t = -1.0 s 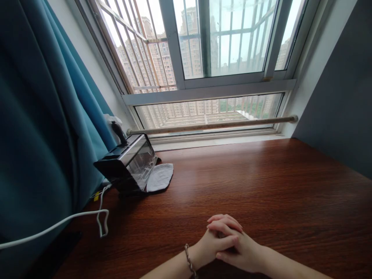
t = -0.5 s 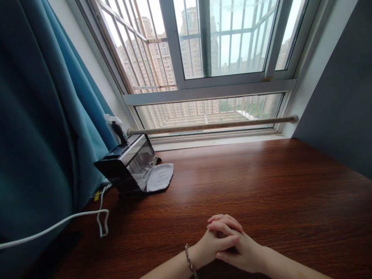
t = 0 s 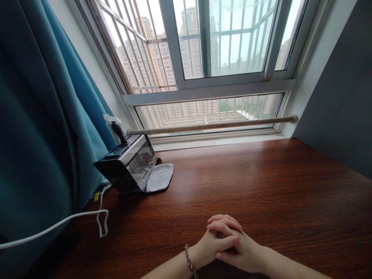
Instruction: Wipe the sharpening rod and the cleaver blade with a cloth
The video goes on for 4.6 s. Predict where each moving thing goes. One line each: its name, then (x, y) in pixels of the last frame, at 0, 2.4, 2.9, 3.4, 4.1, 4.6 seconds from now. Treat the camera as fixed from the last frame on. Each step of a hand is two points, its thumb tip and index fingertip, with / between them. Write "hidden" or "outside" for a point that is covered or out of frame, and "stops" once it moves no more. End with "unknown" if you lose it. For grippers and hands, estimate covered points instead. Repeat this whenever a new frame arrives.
grey and black cloth: (160, 177) (160, 177) (159, 177) (221, 229) (251, 237) (253, 239)
black knife holder: (128, 166) (128, 166) (128, 166) (128, 166) (133, 165) (136, 164)
left hand: (238, 241)/(243, 235) (203, 201)/(208, 193) (159, 195)/(161, 194) (235, 272)/(239, 260) unknown

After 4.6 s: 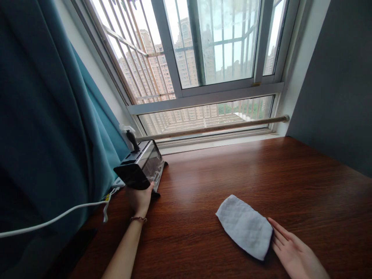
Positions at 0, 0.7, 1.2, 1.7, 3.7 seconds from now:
grey and black cloth: (245, 226) (238, 209) (253, 198) (257, 151) (236, 162)
black knife holder: (141, 167) (193, 160) (206, 158) (211, 159) (211, 160)
black-handled sharpening rod: (133, 142) (191, 133) (204, 129) (207, 129) (221, 139)
left hand: (151, 182)/(142, 183) (204, 177)/(181, 174) (220, 170)/(197, 170) (214, 174)/(198, 167) (193, 122)/(195, 136)
right hand: (280, 230)/(271, 219) (248, 204)/(246, 200) (261, 194)/(260, 191) (263, 146)/(264, 141) (238, 150)/(238, 151)

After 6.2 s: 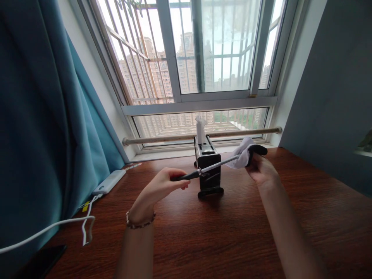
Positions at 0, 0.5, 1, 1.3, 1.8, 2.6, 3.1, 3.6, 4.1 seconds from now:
grey and black cloth: (245, 153) (251, 152) (253, 151) (255, 151) (254, 150) (211, 169) (209, 171) (228, 161) (241, 156)
black-handled sharpening rod: (210, 167) (208, 167) (207, 167) (207, 166) (207, 168) (216, 166) (218, 168) (205, 168) (201, 170)
left hand: (191, 182)/(190, 187) (185, 175)/(187, 188) (184, 174)/(186, 186) (185, 176)/(186, 181) (182, 173)/(185, 187) (201, 176)/(198, 187) (200, 178)/(194, 179) (183, 177)/(180, 183) (178, 180)/(173, 192)
right hand: (248, 150)/(251, 150) (255, 147)/(258, 147) unknown

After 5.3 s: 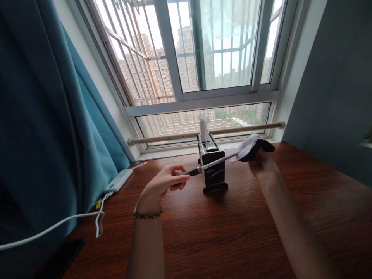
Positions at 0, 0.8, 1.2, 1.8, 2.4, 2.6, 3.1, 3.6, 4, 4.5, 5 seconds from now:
grey and black cloth: (252, 148) (218, 163) (233, 156) (252, 148) (256, 145) (247, 148) (216, 164) (212, 170) (214, 169) (220, 168) (219, 170)
black-handled sharpening rod: (212, 164) (224, 159) (217, 161) (212, 164) (208, 166) (209, 164) (222, 161) (218, 163) (221, 159) (228, 158) (222, 151)
left hand: (191, 176)/(186, 178) (207, 174)/(200, 176) (198, 173)/(192, 172) (191, 173)/(186, 184) (185, 173)/(182, 183) (188, 172)/(186, 181) (206, 174)/(200, 176) (204, 175)/(197, 181) (203, 170)/(200, 179) (205, 173)/(203, 179) (202, 169)/(198, 174)
right hand: (256, 144)/(259, 142) (219, 164)/(222, 162) unknown

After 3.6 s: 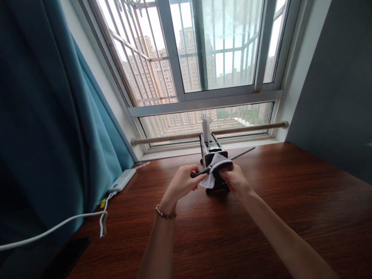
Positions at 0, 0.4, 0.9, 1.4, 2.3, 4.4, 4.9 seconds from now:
grey and black cloth: (215, 170) (218, 170) (223, 168) (223, 170) (225, 171) hidden (250, 153)
black-handled sharpening rod: (221, 163) (225, 160) (232, 158) (226, 151) (230, 158) (210, 162) (208, 165)
left hand: (208, 175)/(200, 181) (207, 170)/(204, 179) (208, 173)/(207, 180) (205, 169)/(202, 174) (212, 172)/(207, 179) (188, 174)/(182, 171) (190, 178)/(185, 179)
right hand: (215, 171)/(217, 167) (218, 168)/(219, 164) (225, 167)/(227, 170) (224, 167)/(222, 164) (226, 167)/(226, 167) unknown

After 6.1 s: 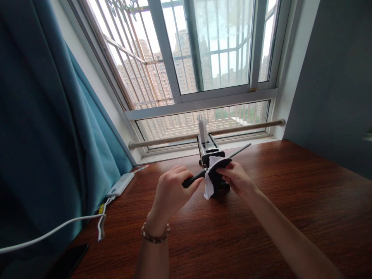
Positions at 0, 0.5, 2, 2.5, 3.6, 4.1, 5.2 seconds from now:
grey and black cloth: (214, 174) (217, 171) (214, 177) (210, 180) (230, 161) (239, 156) (244, 154)
black-handled sharpening rod: (215, 165) (221, 163) (225, 165) (222, 168) (210, 166) stops
left hand: (201, 178)/(194, 183) (205, 176)/(201, 173) (201, 179)/(197, 183) (200, 180)/(196, 181) (190, 178)/(183, 189) (184, 178)/(181, 183) (186, 179)/(181, 187)
right hand: (215, 170)/(215, 165) (221, 164)/(219, 159) (214, 173)/(212, 166) (213, 171)/(209, 166) (235, 152)/(233, 150) (243, 147)/(242, 146) (249, 145)/(249, 143)

